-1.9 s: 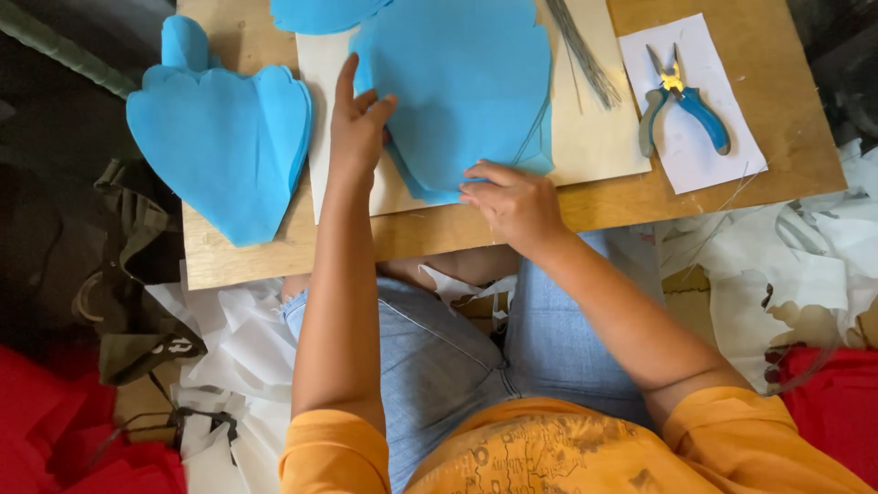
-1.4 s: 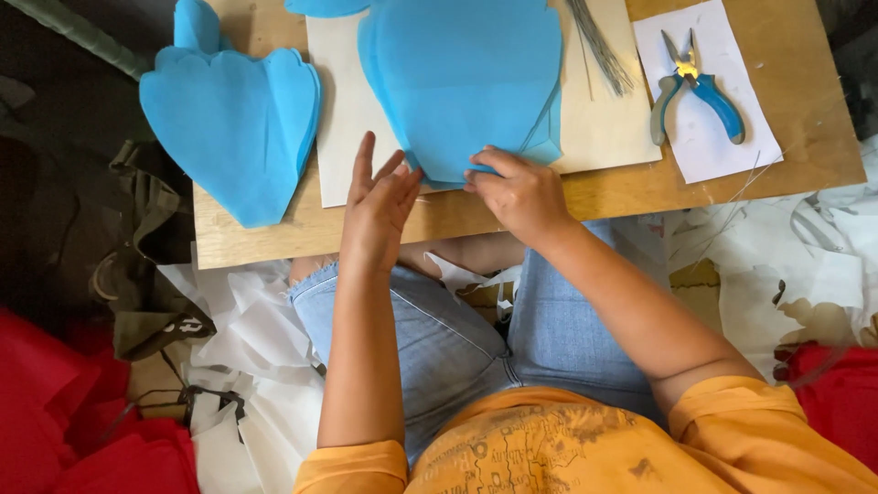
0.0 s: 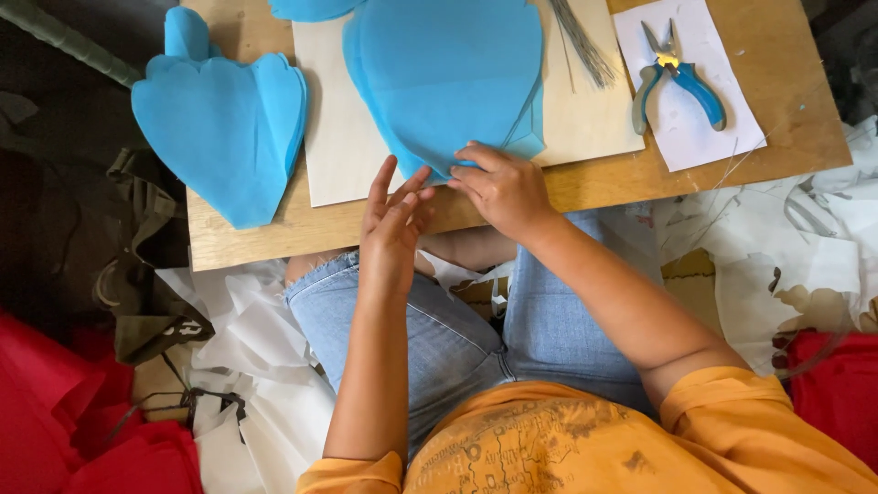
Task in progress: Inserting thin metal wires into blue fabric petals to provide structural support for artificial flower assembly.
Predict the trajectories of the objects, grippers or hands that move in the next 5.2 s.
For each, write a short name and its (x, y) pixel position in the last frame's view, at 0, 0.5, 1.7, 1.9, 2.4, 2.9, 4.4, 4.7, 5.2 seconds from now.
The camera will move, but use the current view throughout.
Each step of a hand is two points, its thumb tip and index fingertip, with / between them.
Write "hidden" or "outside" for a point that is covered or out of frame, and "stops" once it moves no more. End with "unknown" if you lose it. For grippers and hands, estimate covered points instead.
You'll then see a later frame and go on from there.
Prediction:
layered blue fabric petals: (447, 74) (448, 77) (451, 60) (456, 57) (444, 37) (443, 50) (451, 52) (446, 59) (444, 55)
left hand: (410, 198)/(391, 159) (397, 197)/(373, 155) (359, 52)/(425, 76) (408, 58)/(415, 58) (392, 47)/(393, 33) (389, 35)/(389, 30) (385, 51)/(355, 15) (387, 59)/outside (406, 170)/(418, 150)
right hand: (450, 179)/(453, 169) (450, 177)/(455, 168) (475, 144)/(469, 145) (472, 141)/(477, 139) (458, 148)/(461, 143) (455, 149)/(453, 149) (447, 154)/(448, 149) (450, 159)/(449, 153) (441, 154)/(451, 157)

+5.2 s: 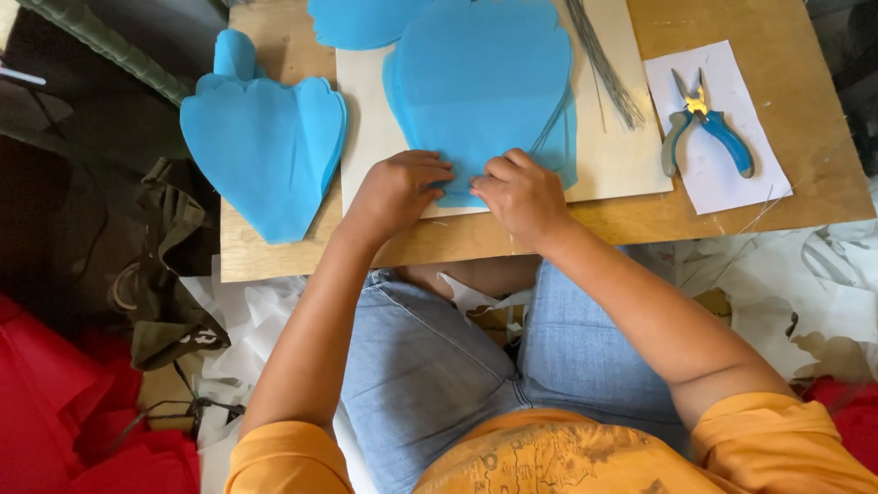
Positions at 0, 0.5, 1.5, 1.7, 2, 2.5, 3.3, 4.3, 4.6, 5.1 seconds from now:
layered blue fabric petals: (483, 93) (481, 96) (482, 91) (481, 89) (485, 85) (510, 54) (493, 93) (498, 95) (490, 108) (491, 100)
left hand: (436, 196)/(450, 178) (449, 194)/(448, 181) (419, 147)/(402, 140) (425, 94)/(394, 92) (441, 69)/(433, 79) (458, 67)/(457, 51) (450, 98)/(439, 88) (444, 90)/(426, 78) (441, 136)/(446, 116) (457, 173)/(456, 179)
right hand: (472, 183)/(480, 187) (474, 181)/(482, 184) (483, 184)/(484, 185) (483, 182)/(485, 186) (488, 180)/(490, 179) (508, 166)/(512, 161) (498, 189)/(500, 188) (489, 200)/(487, 192) (486, 201)/(487, 196) (488, 176)/(498, 186)

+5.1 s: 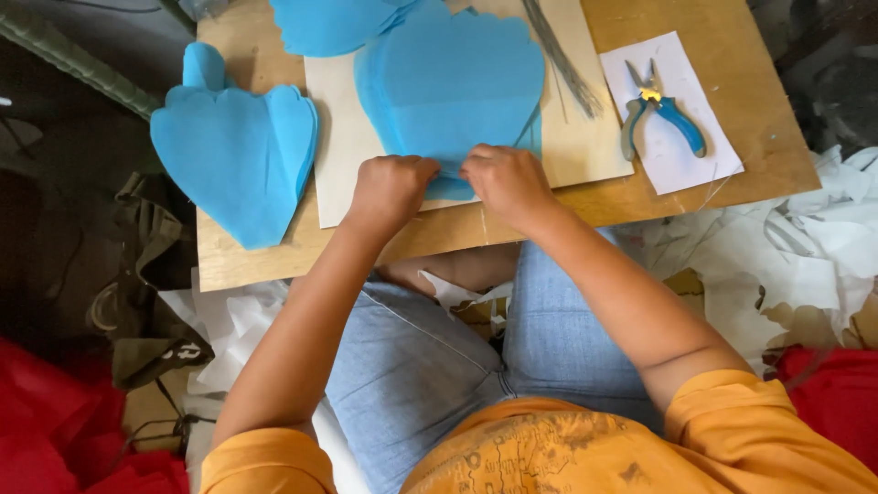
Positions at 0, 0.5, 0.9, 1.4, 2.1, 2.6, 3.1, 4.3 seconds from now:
layered blue fabric petals: (458, 93) (469, 76) (480, 73) (452, 109) (455, 69) (457, 88) (456, 85) (447, 69)
left hand: (429, 168)/(428, 174) (410, 144)/(416, 139) (426, 78)/(442, 73) (396, 101)/(395, 89) (414, 102)/(405, 92) (418, 76)/(405, 68) (418, 76)/(403, 66) (449, 161)/(443, 140)
right hand: (460, 169)/(472, 179) (485, 155)/(484, 150) (485, 152)/(481, 156) (436, 187)/(430, 186) (498, 162)/(496, 165) (494, 176)/(490, 173) (497, 177)/(491, 172) (485, 144)/(484, 147)

